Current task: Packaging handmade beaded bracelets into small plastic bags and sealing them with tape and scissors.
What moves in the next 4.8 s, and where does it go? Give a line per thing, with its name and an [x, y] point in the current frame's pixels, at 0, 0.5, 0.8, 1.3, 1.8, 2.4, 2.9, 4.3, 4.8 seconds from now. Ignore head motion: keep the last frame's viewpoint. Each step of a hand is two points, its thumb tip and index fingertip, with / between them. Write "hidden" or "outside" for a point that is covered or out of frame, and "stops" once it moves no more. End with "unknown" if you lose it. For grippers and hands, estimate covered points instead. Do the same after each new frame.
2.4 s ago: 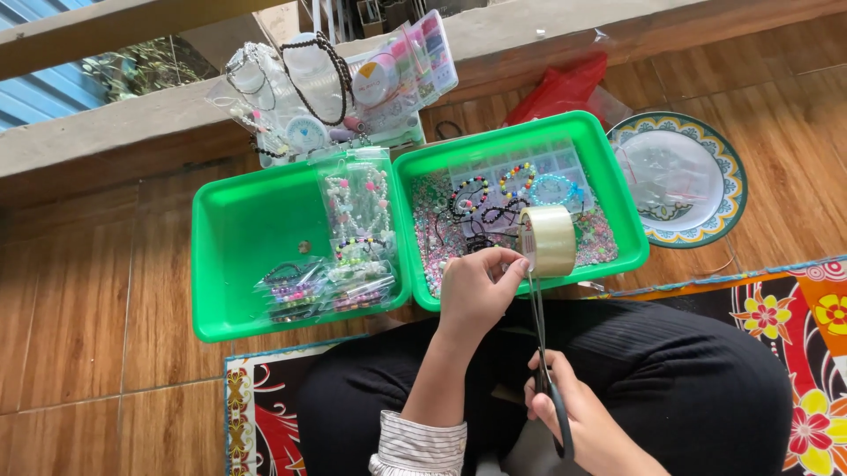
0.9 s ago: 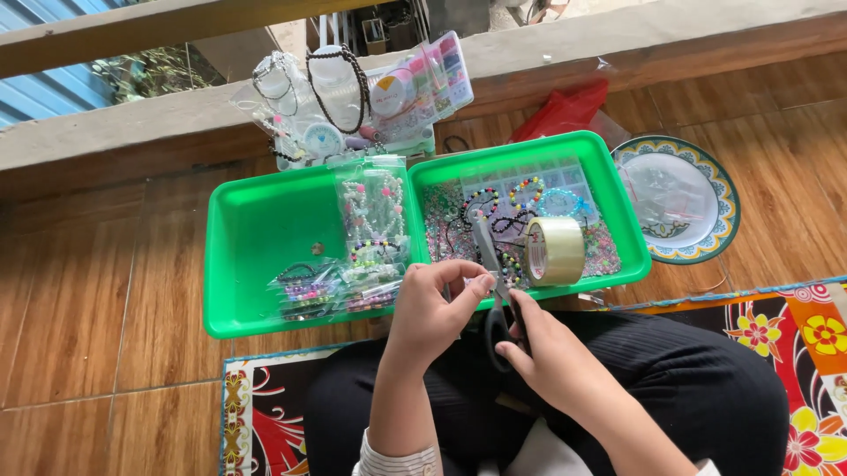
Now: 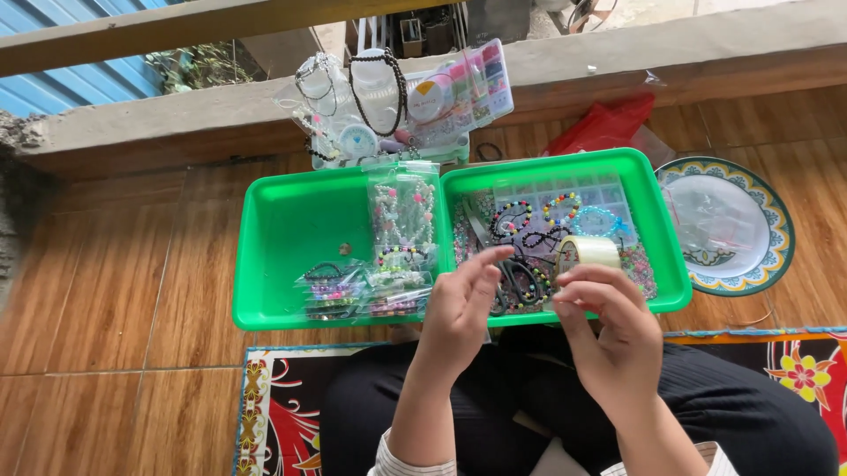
small bag with light blue bead bracelet: hidden [517, 312] [543, 320] [544, 319] [536, 322] [531, 321] [531, 321] [524, 329] [523, 328]
left hand: [497, 270]/[514, 254] [509, 294]/[510, 241] [539, 303]/[537, 288] [537, 303]/[536, 289] [532, 297]/[531, 289] [529, 296]/[530, 288] [532, 298]/[533, 289] [516, 296]/[520, 290] [527, 310]/[529, 300]
right hand: [557, 308]/[559, 300] [530, 312]/[556, 284] [563, 301]/[601, 267] [569, 302]/[643, 258] [547, 305]/[549, 294] [542, 305]/[547, 293] [540, 301]/[547, 291] [536, 323]/[529, 313] [537, 312]/[535, 295]

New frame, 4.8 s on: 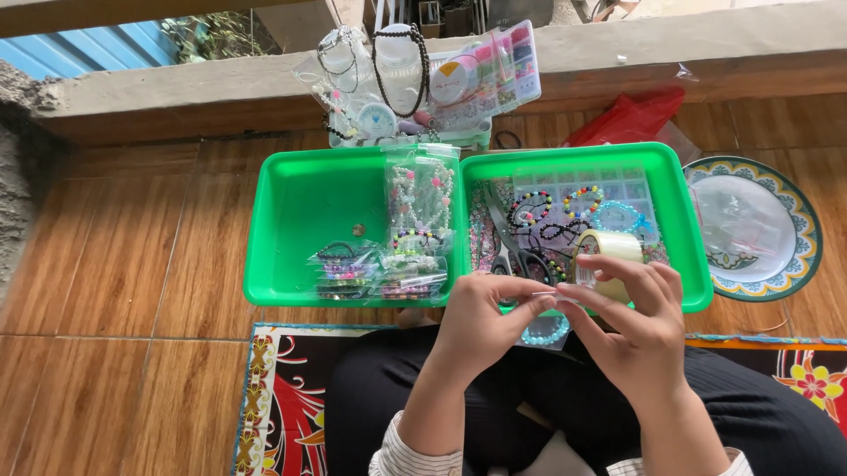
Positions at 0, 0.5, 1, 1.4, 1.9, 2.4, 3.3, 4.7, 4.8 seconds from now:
small bag with light blue bead bracelet: [543, 321] [409, 295] [337, 244] [351, 261] [357, 246] stops
small empty clear plastic bag: hidden hidden hidden hidden hidden [713, 227] [793, 201] [454, 301] [453, 304]
left hand: [550, 303]/[552, 293] [406, 303]/[406, 288] [318, 241]/[334, 234] [330, 248]/[350, 248] [564, 246]/[568, 233] [613, 230]/[606, 248] [621, 214]/[615, 239] [423, 262]/[443, 248] [439, 259]/[450, 253]
right hand: [558, 306]/[559, 288] [477, 338]/[488, 303] [470, 331]/[471, 304] [468, 335]/[466, 307] outside [703, 260]/[705, 225] [716, 219]/[732, 211] [482, 327]/[476, 324] [544, 260]/[527, 248]

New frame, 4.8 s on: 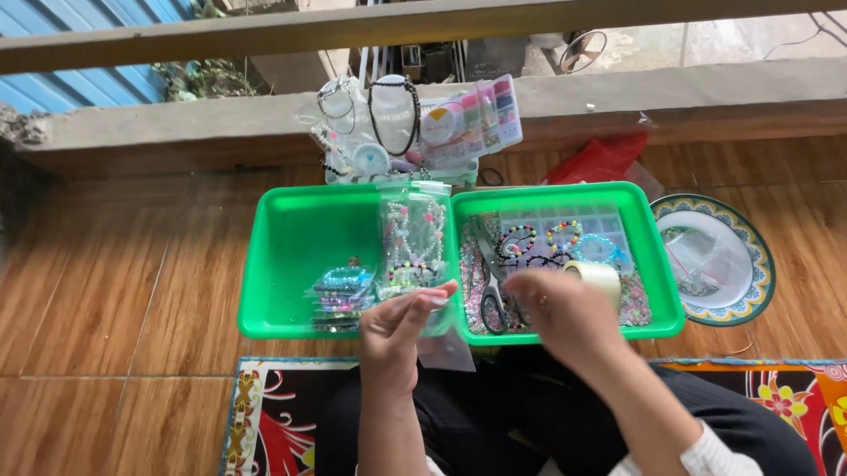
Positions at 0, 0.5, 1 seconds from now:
small empty clear plastic bag: [443, 344] [457, 340] [465, 338]
black bracelet with colorful beads: [516, 241] [527, 230] [541, 215]
left hand: [429, 301]/[439, 295] [484, 316]/[477, 308] [479, 312]/[480, 307]
right hand: [527, 297]/[511, 286] [513, 256]/[513, 255] [560, 233]/[566, 231]

